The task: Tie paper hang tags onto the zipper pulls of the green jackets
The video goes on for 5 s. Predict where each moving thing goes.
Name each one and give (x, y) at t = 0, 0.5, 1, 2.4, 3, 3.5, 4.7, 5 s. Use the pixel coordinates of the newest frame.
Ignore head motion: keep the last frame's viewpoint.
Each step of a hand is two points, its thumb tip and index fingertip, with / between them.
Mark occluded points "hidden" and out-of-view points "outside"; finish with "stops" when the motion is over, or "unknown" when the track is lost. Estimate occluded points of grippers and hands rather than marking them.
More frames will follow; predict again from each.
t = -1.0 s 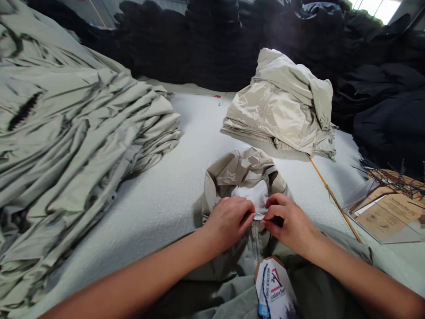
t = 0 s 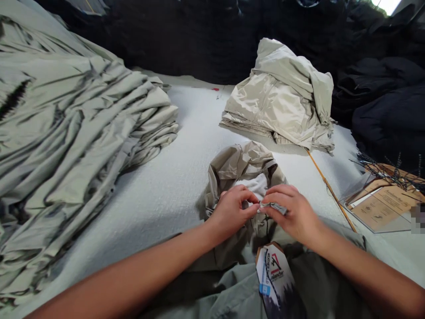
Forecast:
forest-print paper hang tag set: (276, 284) (276, 285) (276, 278) (268, 254) (268, 255) (268, 254) (264, 252) (263, 250)
left hand: (257, 206)/(258, 208) (259, 202)/(260, 205) (264, 202)/(263, 203) (264, 203)/(267, 206) (265, 208)/(259, 214) (262, 211)/(256, 211) (261, 207)/(255, 207) (255, 204)/(255, 205)
right hand: (263, 210)/(263, 211) (265, 236)/(255, 242) (261, 207)/(267, 217) (268, 205)/(264, 207) (261, 214)/(258, 218) (259, 214)/(258, 218) (260, 208)/(261, 212) (262, 208)/(258, 211)

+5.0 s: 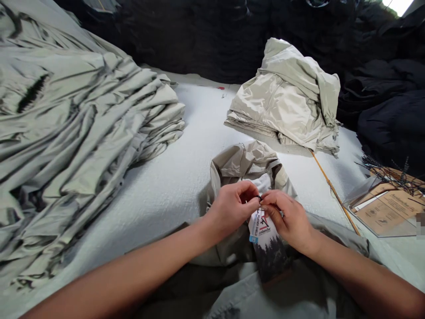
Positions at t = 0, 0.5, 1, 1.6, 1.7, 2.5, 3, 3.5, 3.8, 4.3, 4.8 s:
left hand: (259, 202)/(259, 203) (262, 198)/(266, 201) (263, 203)/(265, 203) (263, 199)/(261, 198) (263, 199)/(259, 198) (264, 198)/(259, 196) (258, 198)/(261, 199) (259, 200)/(257, 204) (255, 196)/(256, 200) (264, 200)/(265, 197) (270, 212)/(267, 214)
right hand: (266, 206)/(262, 209) (268, 197)/(267, 201) (267, 204)/(266, 205) (264, 200)/(264, 201) (262, 202)/(264, 201) (265, 200)/(265, 203) (265, 198)/(265, 203) (262, 203)/(261, 203) (259, 209)/(260, 208) (261, 203)/(261, 204) (273, 206)/(257, 201)

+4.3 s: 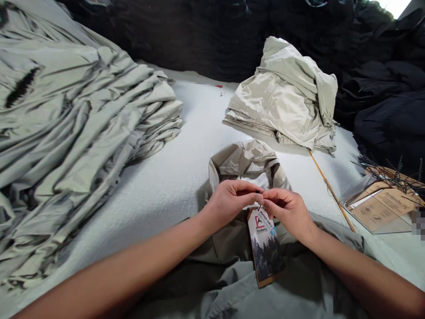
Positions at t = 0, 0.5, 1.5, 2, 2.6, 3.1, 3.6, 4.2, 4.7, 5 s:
left hand: (263, 198)/(264, 195) (268, 210)/(266, 212) (268, 200)/(262, 204) (267, 203)/(260, 207) (269, 203)/(264, 206) (269, 202)/(264, 210) (268, 205)/(257, 213) (268, 207)/(258, 215) (270, 201)/(264, 212) (268, 204)/(261, 216)
right hand: (260, 201)/(260, 203) (272, 204)/(256, 199) (268, 198)/(269, 205) (268, 201)/(270, 213) (271, 195)/(272, 203) (269, 204)/(257, 196) (267, 203)/(268, 206) (264, 202)/(265, 207) (270, 199)/(263, 199) (269, 199)/(271, 207)

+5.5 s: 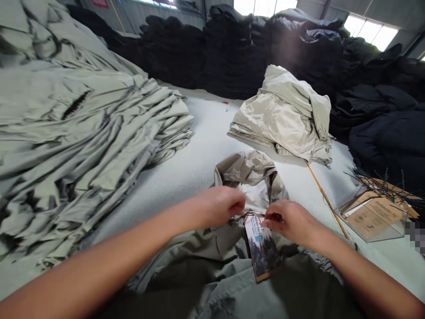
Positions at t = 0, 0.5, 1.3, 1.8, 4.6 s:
green hooded jacket: (239, 253) (238, 263) (252, 256) (253, 249) (304, 121)
forest-print paper hang tag set: (262, 247) (263, 252) (255, 199) hidden hidden
left hand: (240, 212)/(241, 215) (228, 238)/(239, 214) (239, 244)/(239, 247) (238, 216)/(241, 217) (246, 165)/(251, 143)
right hand: (264, 222)/(269, 223) (259, 223)/(267, 224) (264, 189)/(266, 187) (260, 212)/(261, 209) unknown

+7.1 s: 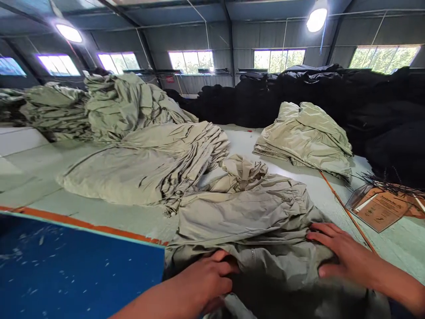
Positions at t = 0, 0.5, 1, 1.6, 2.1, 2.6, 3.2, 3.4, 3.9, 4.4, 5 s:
green hooded jacket: (256, 235) (268, 233) (268, 229) (268, 221) (271, 212) (282, 197) stops
left hand: (226, 305)/(229, 308) (228, 260)/(233, 233) (243, 231)/(251, 205) (260, 183)/(262, 183) (258, 207)/(266, 197) (287, 206)/(303, 203) (328, 211)/(345, 209) (325, 212)/(343, 210) (323, 215)/(339, 214) (321, 217)/(337, 217) (326, 208)/(341, 209)
right hand: (323, 269)/(310, 239) (306, 233)/(301, 218) (296, 217)/(291, 203) (284, 189)/(278, 185) (296, 212)/(287, 198) (327, 207)/(319, 196) (390, 197)/(392, 195) (392, 197)/(392, 196) (391, 197)/(392, 196) (386, 198)/(390, 198) (387, 187)/(388, 192)

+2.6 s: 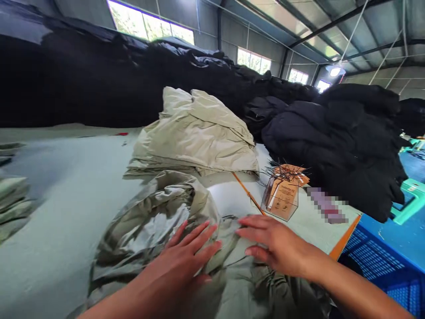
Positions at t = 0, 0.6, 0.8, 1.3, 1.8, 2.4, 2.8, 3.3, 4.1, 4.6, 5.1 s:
forest-print paper hang tag set: hidden hidden hidden (282, 199) (281, 200) (280, 198) (253, 232) outside (175, 302) (167, 300) (173, 317)
left hand: (198, 273)/(222, 250) (251, 249)/(266, 231) (249, 253)/(264, 234) (248, 261)/(262, 242) (246, 269)/(261, 248) (247, 258)/(263, 243) (253, 293)/(236, 214) (173, 297)/(189, 286) (168, 260)/(167, 272) (158, 259)/(154, 273) (168, 281)/(164, 295)
right hand: (249, 254)/(236, 236) (289, 189)/(289, 186) (290, 189)/(290, 187) (290, 189)/(290, 187) (287, 191)/(289, 189) (288, 187)/(289, 190) (249, 233)/(246, 231) (201, 268)/(192, 262) (175, 293)/(167, 256) (191, 306)/(165, 288) (177, 244)/(196, 271)

